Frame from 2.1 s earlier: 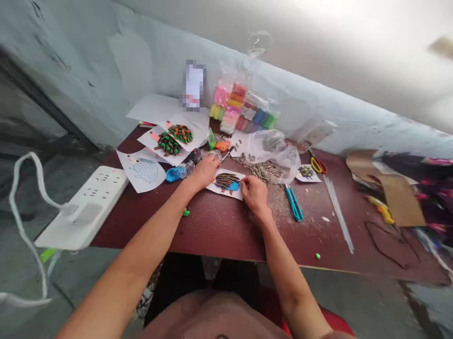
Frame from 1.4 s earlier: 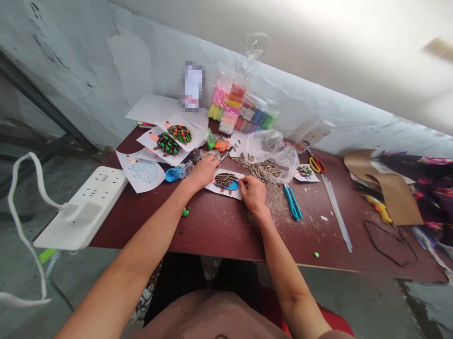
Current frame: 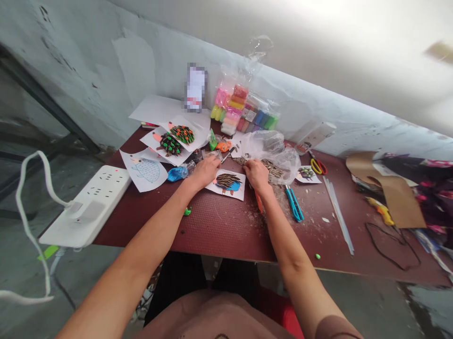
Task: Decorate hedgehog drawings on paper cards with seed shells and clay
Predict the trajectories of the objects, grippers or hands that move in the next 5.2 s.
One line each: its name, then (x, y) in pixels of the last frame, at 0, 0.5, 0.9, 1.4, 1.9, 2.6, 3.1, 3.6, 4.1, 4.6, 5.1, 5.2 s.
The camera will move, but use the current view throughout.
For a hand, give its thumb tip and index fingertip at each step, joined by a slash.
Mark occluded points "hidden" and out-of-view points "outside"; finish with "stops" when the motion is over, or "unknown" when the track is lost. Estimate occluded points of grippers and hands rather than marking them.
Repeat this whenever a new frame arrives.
striped seed shell: hidden (248, 176) (239, 181) (237, 182) (236, 182) hidden hidden hidden hidden hidden hidden hidden
right hand: (245, 166)/(243, 167) (250, 177)/(245, 176) (242, 183)/(238, 184) (240, 182)/(238, 184) (238, 181)/(236, 184) (257, 174)/(254, 176) (257, 171)/(254, 173) (245, 187)/(241, 188) (243, 185)/(241, 187) stops

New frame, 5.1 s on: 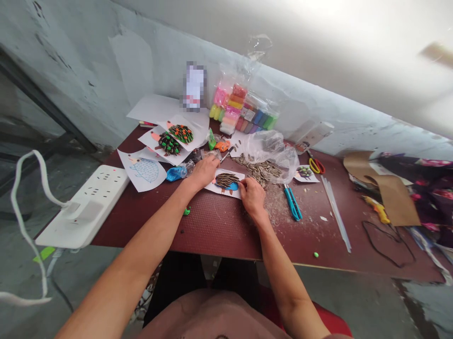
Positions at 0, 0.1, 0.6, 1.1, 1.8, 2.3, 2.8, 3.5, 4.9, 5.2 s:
striped seed shell: hidden hidden hidden hidden (251, 181) (241, 186) (227, 199) hidden hidden hidden
right hand: (240, 184)/(238, 186) (242, 184)/(239, 185) (253, 176)/(251, 176) (252, 175)/(250, 175) (253, 182)/(250, 181) (243, 187)/(241, 189) (231, 199)/(228, 200) (209, 183)/(201, 181) (211, 195)/(208, 197) (242, 191)/(239, 192)

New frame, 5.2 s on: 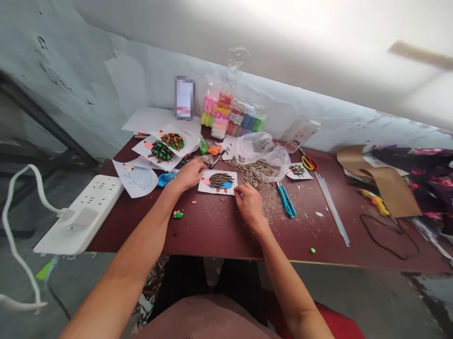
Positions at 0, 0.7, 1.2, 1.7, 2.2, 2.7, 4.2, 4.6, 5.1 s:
striped seed shell: hidden hidden hidden hidden hidden hidden hidden (252, 175) (235, 183)
right hand: (235, 191)/(232, 193) (221, 200)/(221, 200) (240, 185)/(236, 185) (236, 183)/(232, 184) (234, 183)/(231, 184) (232, 182)/(230, 184) (250, 178)/(248, 179) (252, 177)/(249, 178) (237, 184)/(235, 185)

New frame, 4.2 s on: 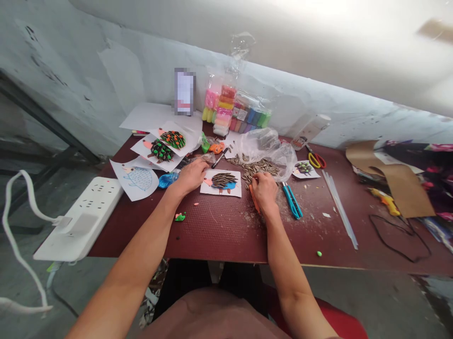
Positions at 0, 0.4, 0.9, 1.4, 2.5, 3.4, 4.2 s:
striped seed shell: hidden (256, 174) (239, 183) (237, 182) hidden hidden hidden
right hand: (254, 178)/(252, 179) (256, 176)/(253, 177) (240, 184)/(239, 185) (240, 184)/(237, 186) (243, 182)/(241, 184) (246, 177)/(243, 177) (242, 173)/(239, 175)

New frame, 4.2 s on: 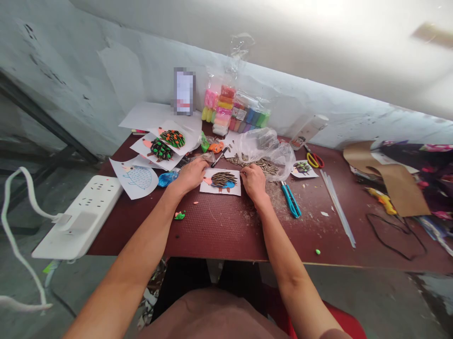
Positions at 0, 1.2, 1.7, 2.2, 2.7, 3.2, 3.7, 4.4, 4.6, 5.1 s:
striped seed shell: hidden (243, 170) (244, 170) (235, 175) (231, 180) (230, 181) (229, 181) (229, 182) hidden hidden
right hand: (241, 172)/(239, 174) (245, 173)/(245, 169) (246, 170)/(243, 169) (238, 178)/(231, 176) (234, 182)/(232, 183) (233, 182)/(230, 183) (232, 182)/(229, 184) (230, 182)/(227, 185) (237, 179)/(234, 179) (253, 177)/(249, 178)

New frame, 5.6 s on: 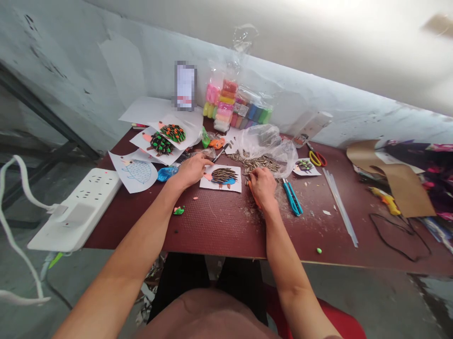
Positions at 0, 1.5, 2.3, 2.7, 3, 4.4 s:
right hand: (253, 173)/(250, 176) (237, 180)/(235, 181) (236, 180)/(234, 181) (250, 176)/(246, 176) (247, 174)/(244, 174) (239, 181)/(237, 173)

